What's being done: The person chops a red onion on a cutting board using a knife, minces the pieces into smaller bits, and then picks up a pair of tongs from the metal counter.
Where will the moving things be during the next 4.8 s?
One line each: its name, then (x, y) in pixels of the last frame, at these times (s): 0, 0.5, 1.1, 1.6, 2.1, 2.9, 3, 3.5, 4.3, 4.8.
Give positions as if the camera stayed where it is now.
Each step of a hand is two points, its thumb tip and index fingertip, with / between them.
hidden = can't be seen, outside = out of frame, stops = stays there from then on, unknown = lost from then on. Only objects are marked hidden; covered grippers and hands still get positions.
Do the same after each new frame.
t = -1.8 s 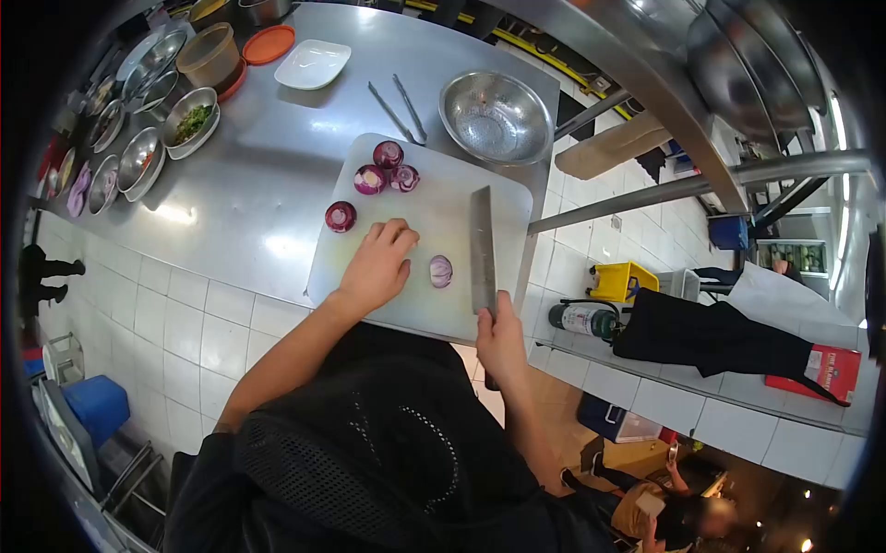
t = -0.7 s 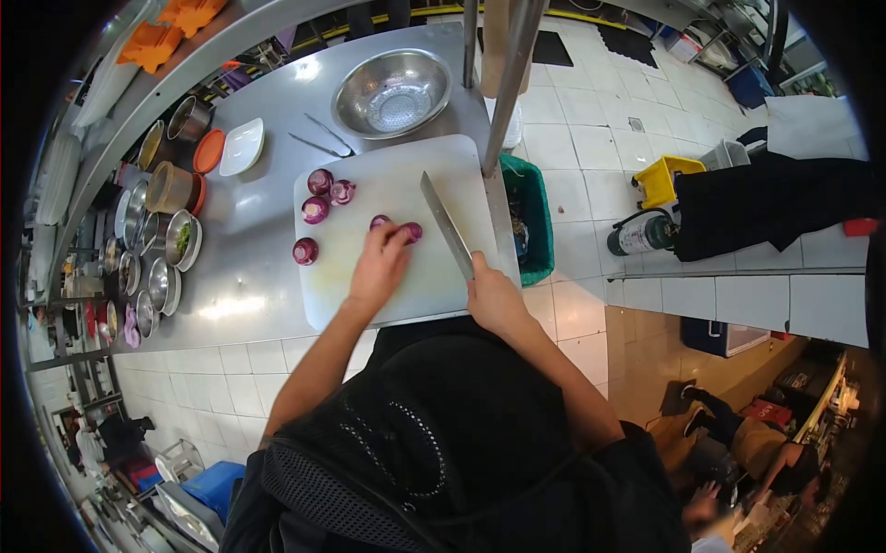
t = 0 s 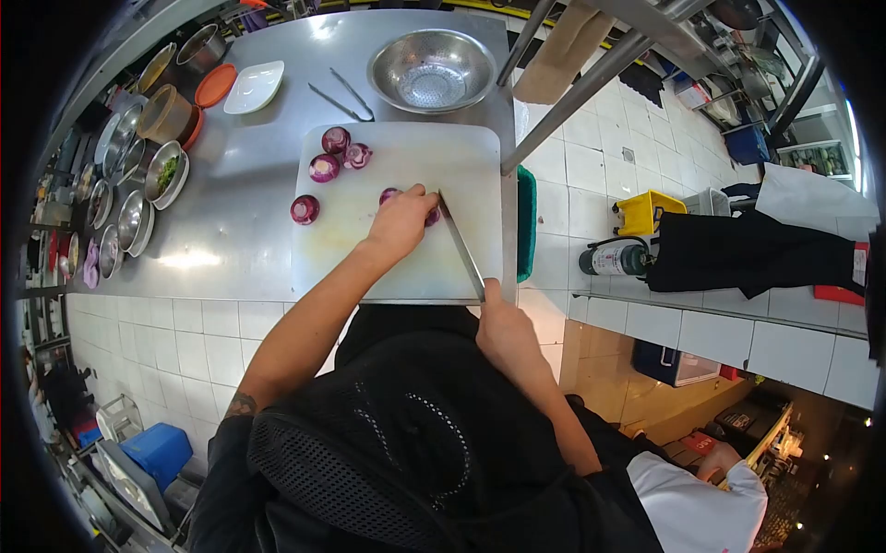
large steel kitchen knife: (462, 249) (460, 252) (454, 257) (445, 258) (442, 250) (435, 253) (435, 256) (485, 259) (464, 274) (468, 280)
red onion half: (431, 214) (435, 212) (432, 214) (429, 216) (423, 216) (418, 215) (418, 215) (423, 216) (423, 230) (430, 241)
left hand: (416, 213)/(429, 209) (423, 211)/(431, 205) (411, 218)/(421, 212) (411, 216)/(424, 211) (408, 218)/(418, 213) (404, 222)/(414, 217) (401, 217)/(409, 214) (403, 218)/(427, 208) (383, 177)/(396, 167) (425, 235)/(443, 231)
right hand: (487, 315)/(486, 293) (484, 315)/(486, 289) (470, 316)/(473, 293) (467, 321)/(470, 298) (460, 319)/(464, 294) (453, 322)/(459, 302) (447, 317)/(453, 297) (491, 316)/(498, 306) (500, 328)/(501, 314) (508, 331)/(512, 319)

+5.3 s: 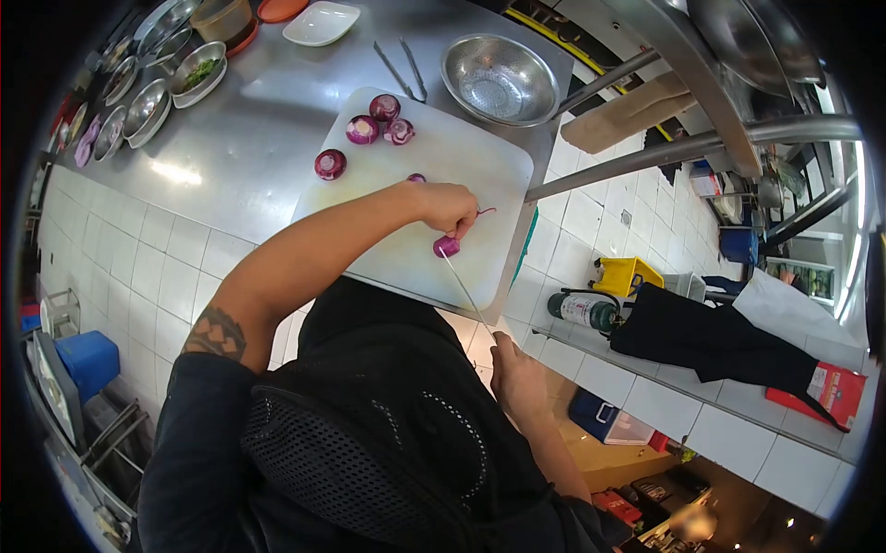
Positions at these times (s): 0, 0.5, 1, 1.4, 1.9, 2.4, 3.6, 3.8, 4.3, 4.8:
large steel kitchen knife: (465, 293) (465, 293) (465, 294) (463, 296) (458, 296) (454, 295) (466, 291) (462, 291) (467, 290) (500, 308)
left hand: (450, 231)/(457, 236) (451, 236)/(456, 241) (446, 242)/(453, 245) (446, 240)/(454, 243) (445, 240)/(452, 245) (443, 239)/(452, 243) (445, 242)/(453, 246) (447, 238)/(452, 243) (446, 240)/(453, 244) (473, 202)/(479, 198)
right hand: (493, 352)/(498, 339) (496, 349)/(498, 342) (504, 356)/(504, 340) (504, 358)/(503, 341) (499, 354)/(500, 342) (495, 357)/(495, 341) (501, 350)/(502, 334) (500, 349)/(502, 335) (500, 349)/(503, 337) (504, 363)/(509, 358)

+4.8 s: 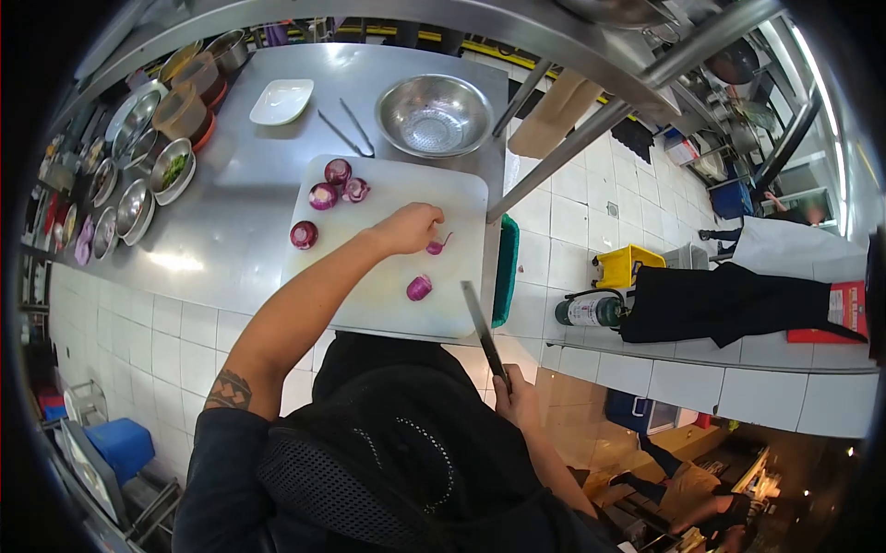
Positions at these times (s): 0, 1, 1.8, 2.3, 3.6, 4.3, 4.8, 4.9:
large steel kitchen knife: (482, 329) (473, 307) (474, 307) (444, 286) (457, 303) (430, 274) (426, 266) (430, 273)
left hand: (434, 237)/(439, 232) (427, 265)/(440, 259) (418, 304)/(436, 286) (407, 295)/(425, 274) (414, 285)/(428, 274) (403, 291)/(418, 274) stops
right hand: (497, 379)/(502, 373) (474, 358)/(480, 352) (473, 367)/(481, 350) (457, 355)/(464, 348) (456, 362)/(466, 354) (440, 338)/(451, 329) (433, 336)/(438, 318) (441, 345)/(445, 327)

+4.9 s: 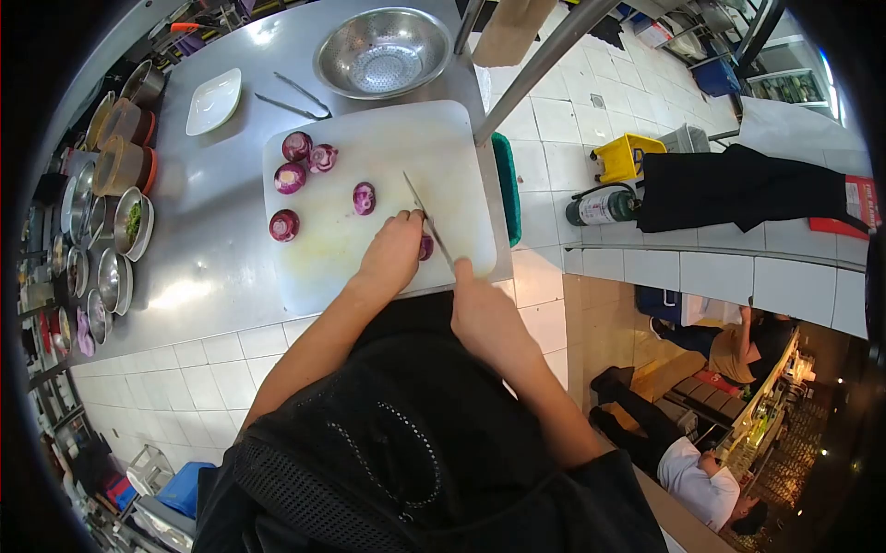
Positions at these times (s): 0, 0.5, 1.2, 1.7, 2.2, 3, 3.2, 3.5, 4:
large steel kitchen knife: (431, 223) (424, 213) (424, 223) (413, 206) (412, 206) (405, 202) (399, 209) (399, 211) (395, 199)
right hand: (466, 298)/(464, 276) (457, 281)/(457, 264) (456, 286)/(457, 260) (445, 280)/(445, 255) (443, 276)/(442, 248) (439, 267)/(439, 248) (441, 278)/(439, 250) (435, 283)/(434, 257) (435, 265)/(433, 237)

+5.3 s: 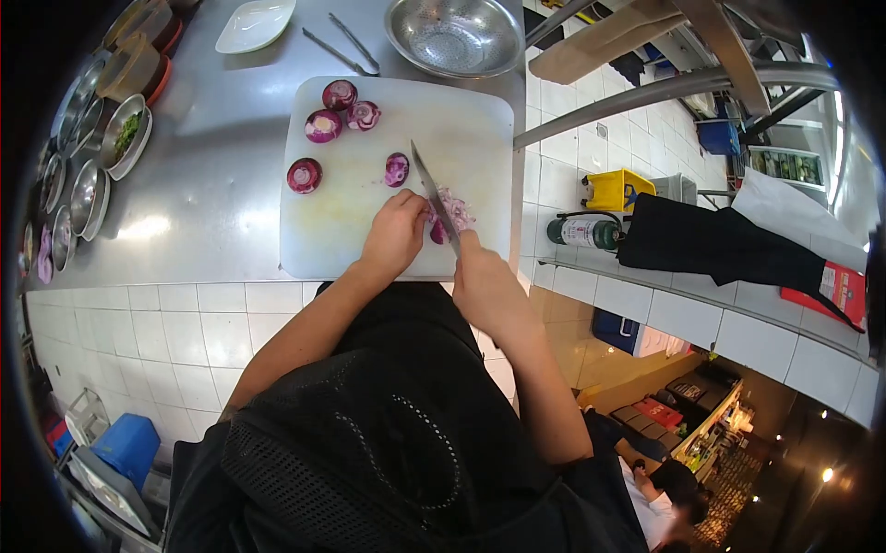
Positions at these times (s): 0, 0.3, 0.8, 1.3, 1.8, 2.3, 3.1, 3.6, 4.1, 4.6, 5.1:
large steel kitchen knife: (436, 199) (427, 197) (448, 200) (436, 192) (429, 189) (428, 191) (439, 199) (427, 197) (471, 195) (460, 198) (454, 192)
left hand: (421, 215)/(425, 210) (418, 217)/(426, 212) (427, 233)/(438, 229) (423, 231)/(433, 229) (420, 237)/(428, 235) (422, 237)/(428, 235) (429, 229)/(433, 220) (419, 225)/(426, 220) (419, 220)/(435, 197) (415, 236)/(429, 204) (419, 217)/(435, 192)
right hand: (464, 266)/(465, 245) (454, 275)/(456, 255) (465, 261)/(470, 233) (458, 260)/(464, 250) (456, 256)/(457, 243) (448, 254)/(451, 246) (470, 267)/(472, 253) (448, 265)/(452, 251) (484, 252)/(490, 244) (453, 254)/(463, 244) (465, 251)/(474, 245)

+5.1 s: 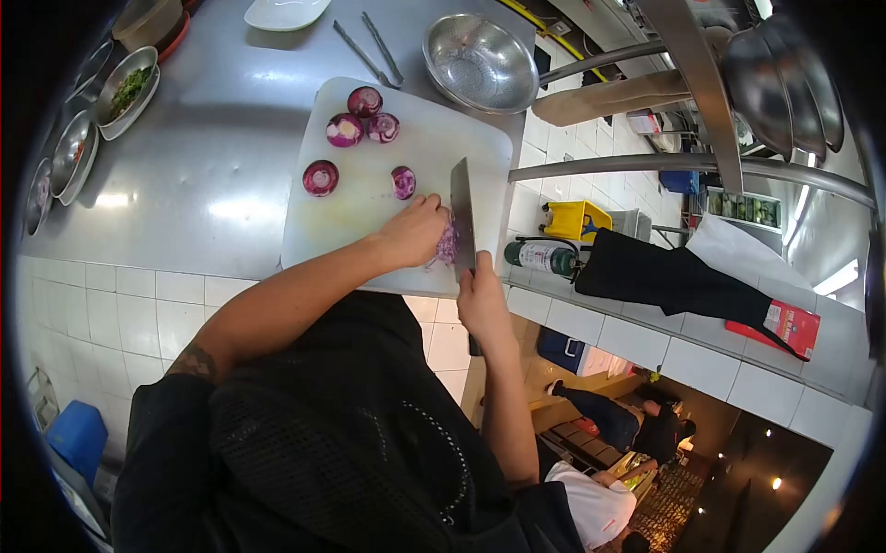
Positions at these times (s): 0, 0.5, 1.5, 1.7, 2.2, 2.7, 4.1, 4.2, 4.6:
large steel kitchen knife: (462, 218) (447, 234) (450, 208) (446, 220) (440, 202) (443, 209) (490, 230) (465, 212) (467, 206)
left hand: (423, 235)/(439, 214) (416, 259)/(426, 236) (408, 253)/(421, 238) (413, 250)/(426, 239) (409, 246)/(422, 241) (403, 246)/(417, 226) (445, 225)/(459, 210) (441, 220)/(454, 209) (436, 224)/(453, 211)
right hand: (467, 273)/(474, 268) (449, 291)/(457, 280) (438, 275)/(454, 260) (447, 290)/(461, 274) (433, 270)/(446, 263) (438, 271)/(450, 264) (490, 287)/(498, 278) (461, 276)/(468, 268) (459, 263)/(468, 261)

